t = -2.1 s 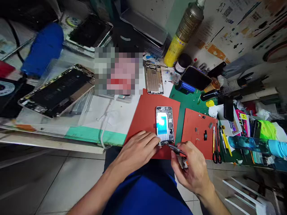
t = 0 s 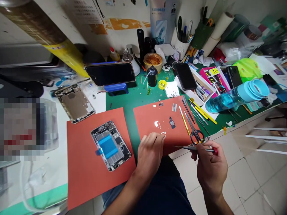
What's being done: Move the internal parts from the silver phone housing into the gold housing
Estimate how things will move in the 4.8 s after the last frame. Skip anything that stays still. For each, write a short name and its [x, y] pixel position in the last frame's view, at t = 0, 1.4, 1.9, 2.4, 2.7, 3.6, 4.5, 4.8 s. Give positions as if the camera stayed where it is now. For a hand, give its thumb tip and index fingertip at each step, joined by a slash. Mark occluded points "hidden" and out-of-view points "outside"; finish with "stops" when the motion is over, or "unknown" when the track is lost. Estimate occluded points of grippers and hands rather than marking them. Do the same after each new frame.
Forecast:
silver precision screwdriver with red cap: [198, 149] [129, 176] [118, 181] [114, 180] [113, 179] [112, 179] [120, 174] [138, 157]
left hand: [161, 138]/[166, 138] [106, 176]/[103, 163] [103, 177]/[100, 163] [102, 178]/[99, 162] [103, 177]/[99, 162] [102, 176]/[100, 161] [105, 176]/[100, 162] [103, 178]/[104, 169]
right hand: [199, 143]/[204, 144] [129, 174]/[127, 177] [121, 181]/[111, 187] [118, 181]/[108, 197] [117, 182]/[108, 193] [114, 182]/[105, 189] [120, 174]/[116, 179] [135, 156]/[146, 154]

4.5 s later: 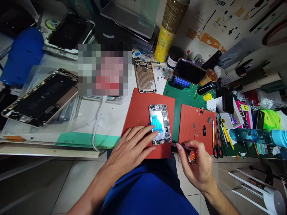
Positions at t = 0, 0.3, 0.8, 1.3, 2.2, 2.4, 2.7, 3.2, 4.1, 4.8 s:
silver precision screwdriver with red cap: [183, 148] [190, 142] [186, 148] [186, 149] [184, 148] [189, 146] [188, 143] [219, 155] [228, 161] [222, 163]
left hand: [152, 144]/[158, 131] [158, 145]/[162, 138] [158, 146]/[166, 143] [159, 146]/[166, 144] [160, 146]/[166, 143] [161, 146]/[165, 143] [167, 143]/[171, 140] [181, 144]/[184, 147] [198, 140]/[199, 141] [176, 143]/[188, 141]
right hand: [180, 147]/[182, 150] [190, 140]/[196, 143] [183, 147]/[188, 148] [183, 148]/[188, 149] [179, 149]/[182, 148] [185, 145]/[192, 144] [190, 140]/[195, 142] [219, 150]/[224, 154] [229, 158]/[232, 162] [222, 159]/[227, 163]

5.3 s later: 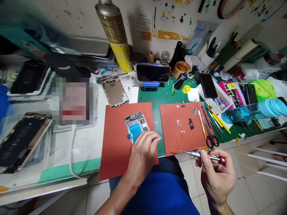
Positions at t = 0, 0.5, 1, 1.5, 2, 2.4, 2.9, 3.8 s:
silver precision screwdriver with red cap: [204, 156] [218, 157] [218, 157] [183, 160] [154, 158] [151, 159] [145, 163] [143, 159]
left hand: [157, 137]/[161, 140] [184, 136]/[189, 137] [183, 135]/[191, 133] [125, 153]/[130, 153] [138, 158]/[139, 148] [137, 157]/[138, 149] [136, 156]/[139, 149] [134, 156]/[139, 149]
right hand: [203, 153]/[211, 155] [218, 153]/[225, 157] [219, 153]/[225, 157] [180, 161]/[185, 158] [155, 159]/[154, 161] [151, 159]/[151, 161] [144, 162]/[142, 169] [146, 163]/[138, 166]

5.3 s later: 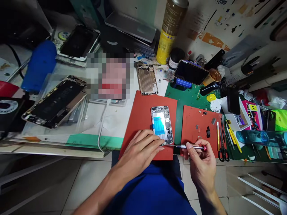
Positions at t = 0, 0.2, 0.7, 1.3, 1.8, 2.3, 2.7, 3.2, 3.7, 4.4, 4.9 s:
silver precision screwdriver with red cap: [188, 147] [191, 147] [232, 168] [234, 168] [234, 167] [234, 169] [215, 165] [177, 155] [175, 153] [166, 153] [166, 150]
left hand: [161, 147]/[166, 141] [168, 146]/[172, 147] [198, 141]/[198, 145] [201, 140]/[200, 142] [191, 146]/[202, 144] [189, 146]/[200, 143] [158, 148]/[159, 143] [156, 147]/[158, 140] [155, 145]/[158, 140] [152, 145]/[157, 142] [150, 144]/[158, 142]
right hand: [188, 144]/[195, 146] [192, 145]/[198, 146] [232, 166]/[238, 169] [235, 164]/[239, 169] [233, 164]/[238, 168] [235, 168]/[242, 172] [210, 164]/[222, 166] [174, 154]/[177, 155] [172, 152]/[175, 154] [166, 155]/[164, 159] [167, 155]/[163, 156]

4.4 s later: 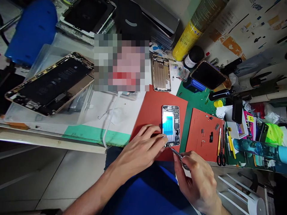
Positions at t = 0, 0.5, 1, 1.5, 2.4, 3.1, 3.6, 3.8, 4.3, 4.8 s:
silver precision screwdriver with red cap: [179, 156] [180, 154] [180, 152] [181, 153] [193, 148] [225, 169] [228, 171] [231, 172] [201, 162] [188, 154]
left hand: [161, 145]/[167, 143] [159, 144]/[167, 142] [159, 144]/[169, 142] [162, 144]/[170, 140] [167, 146]/[172, 143] [199, 143]/[200, 147] [199, 140]/[202, 140] [194, 139]/[201, 136] [166, 149]/[172, 136] [165, 145]/[170, 136]
right hand: [178, 158]/[178, 162] [180, 158]/[178, 160] [179, 157]/[177, 158] [180, 156]/[180, 158] [195, 143]/[200, 146] [228, 167]/[230, 170] [231, 167]/[232, 171] [232, 168]/[235, 171] [193, 162]/[204, 161] [184, 153]/[188, 154]

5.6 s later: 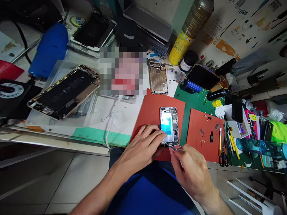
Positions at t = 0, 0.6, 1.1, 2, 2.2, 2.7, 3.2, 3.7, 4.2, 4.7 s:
silver precision screwdriver with red cap: [176, 150] [176, 148] [179, 150] [179, 149] [180, 149] [192, 147] [199, 151] [231, 173] [234, 172] [194, 162]
left hand: [161, 144]/[169, 137] [160, 144]/[168, 137] [160, 144]/[168, 137] [162, 145]/[169, 136] [163, 145]/[170, 135] [165, 149]/[168, 140] [176, 146]/[179, 149] [198, 138]/[199, 139] [188, 136]/[196, 134] [155, 144]/[171, 134]
right hand: [176, 152]/[174, 162] [176, 152]/[174, 152] [176, 150]/[176, 153] [177, 150]/[176, 151] [176, 150]/[178, 148] [190, 146]/[197, 146] [201, 149]/[205, 152] [231, 170]/[236, 173] [234, 170]/[238, 172] [189, 163]/[196, 162]

